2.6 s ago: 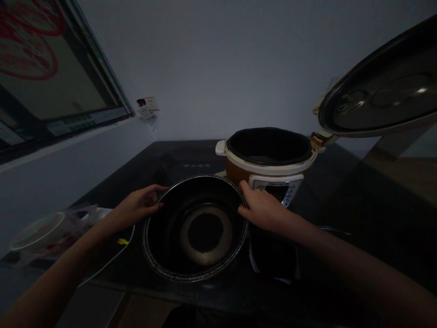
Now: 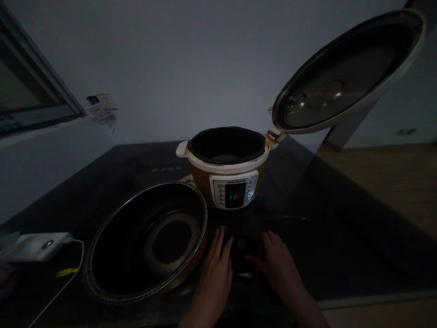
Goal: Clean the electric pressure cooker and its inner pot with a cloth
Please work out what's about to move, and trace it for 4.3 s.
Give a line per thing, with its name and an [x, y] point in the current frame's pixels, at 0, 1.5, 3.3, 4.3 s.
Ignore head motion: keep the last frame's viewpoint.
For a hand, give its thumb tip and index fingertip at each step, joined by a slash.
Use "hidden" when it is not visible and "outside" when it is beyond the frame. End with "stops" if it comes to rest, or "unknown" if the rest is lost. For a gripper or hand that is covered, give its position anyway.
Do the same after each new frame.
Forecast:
black cloth with pale edge: [244, 254] [255, 262] [248, 233] [228, 228]
left hand: [224, 260]/[232, 237] [235, 258]/[237, 229] unknown
right hand: [252, 254]/[255, 246] [255, 285]/[248, 254] [247, 233]/[247, 229] [217, 231]/[220, 225]

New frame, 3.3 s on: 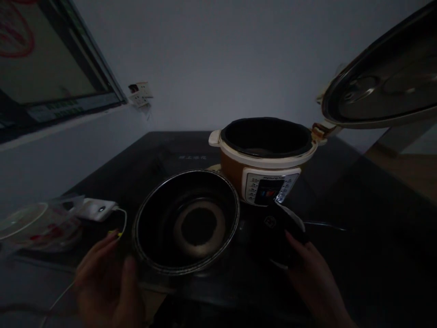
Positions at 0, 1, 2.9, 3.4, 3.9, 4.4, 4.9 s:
black inner pot with copper exterior: [187, 221] [186, 218] hidden hidden [197, 231] [197, 231] [206, 230]
black cloth with pale edge: [279, 233] [256, 224] [183, 267] [221, 230] [208, 251] [220, 243] [223, 248]
right hand: [279, 233]/[278, 229] [248, 226]/[249, 220] [163, 292]/[158, 259] [208, 242]/[205, 229] [186, 268]/[182, 249] [206, 260]/[203, 243] [200, 278]/[202, 246]

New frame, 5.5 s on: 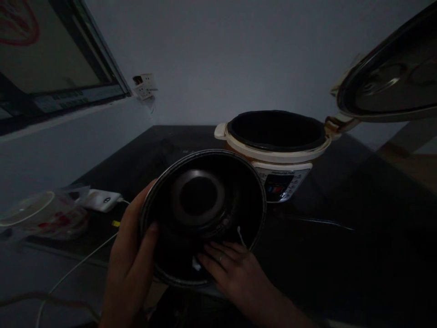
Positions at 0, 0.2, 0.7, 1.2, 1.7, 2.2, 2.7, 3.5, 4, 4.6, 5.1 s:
black inner pot with copper exterior: [203, 215] [201, 210] [179, 217] [188, 223] [194, 223] [193, 220] [193, 225] [197, 225] [194, 224] [198, 227] [201, 229]
black cloth with pale edge: [216, 251] [205, 255] [181, 270] [214, 237] [202, 242] [192, 258] [230, 182] [200, 258] [239, 192] [178, 185] [229, 178]
left hand: [160, 220]/[152, 189] [165, 229]/[138, 200] [150, 246]/[116, 229] [154, 244]/[117, 217] [155, 243]/[124, 215] [155, 238]/[130, 205] [153, 239]/[134, 206] [156, 236]/[142, 205] [151, 231]/[129, 202] [152, 233]/[133, 201] [155, 235]/[137, 201]
right hand: [206, 272]/[195, 256] [199, 271]/[185, 258] [166, 305]/[157, 274] [200, 258]/[199, 240] [187, 263]/[177, 249] [183, 280]/[172, 260] [227, 195]/[218, 186] [197, 292]/[185, 263] [239, 217]/[229, 203] [198, 194]/[176, 196] [234, 195]/[224, 191]

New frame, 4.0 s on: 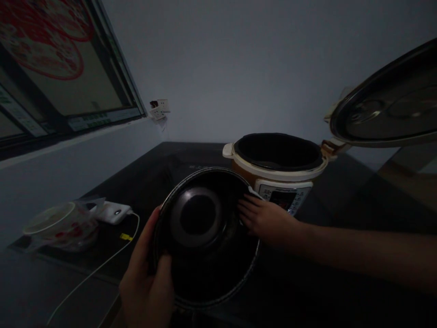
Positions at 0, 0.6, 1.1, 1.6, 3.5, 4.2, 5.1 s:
black cloth with pale edge: [246, 208] [192, 198] [236, 193] [195, 269] [178, 219] [199, 194] [233, 219]
right hand: [246, 232]/[236, 218] [211, 208]/[188, 209] [241, 210]/[231, 206] [197, 285]/[193, 281] [173, 238]/[166, 207] [211, 182]/[204, 177] [232, 239]/[224, 234]

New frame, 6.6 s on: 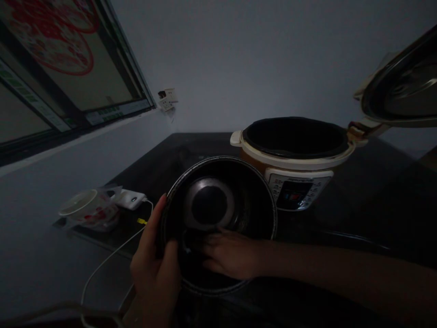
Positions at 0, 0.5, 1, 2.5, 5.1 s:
black cloth with pale edge: [199, 242] [196, 202] [201, 194] [206, 194] [230, 201]
right hand: [202, 268]/[197, 254] [190, 224]/[182, 204] [200, 219]/[195, 190] [216, 203]/[201, 188] [235, 215]/[229, 198]

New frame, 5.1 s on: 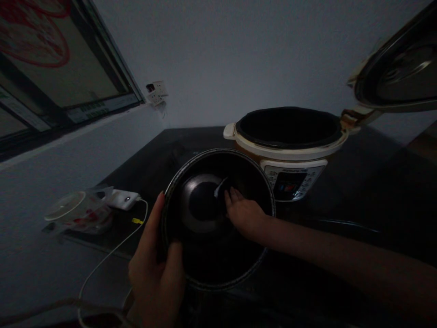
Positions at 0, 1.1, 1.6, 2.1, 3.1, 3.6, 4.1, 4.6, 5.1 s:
black cloth with pale edge: [225, 196] [213, 195] [208, 224] [190, 215] [206, 235] [237, 192] [200, 187] [226, 194] [206, 206]
left hand: [177, 231]/[156, 199] [175, 231]/[155, 200] [168, 229]/[147, 199] [172, 232]/[151, 201] [169, 232]/[147, 202] [174, 236]/[152, 203] [180, 235]/[160, 202] [175, 234]/[153, 202] [175, 235]/[152, 202]
right hand: [231, 209]/[225, 192] [216, 214]/[212, 189] [221, 248]/[207, 238] [194, 238]/[179, 227] [218, 259]/[202, 250] [234, 207]/[232, 204] [200, 215]/[184, 195] [215, 224]/[214, 193] [210, 239]/[197, 223]

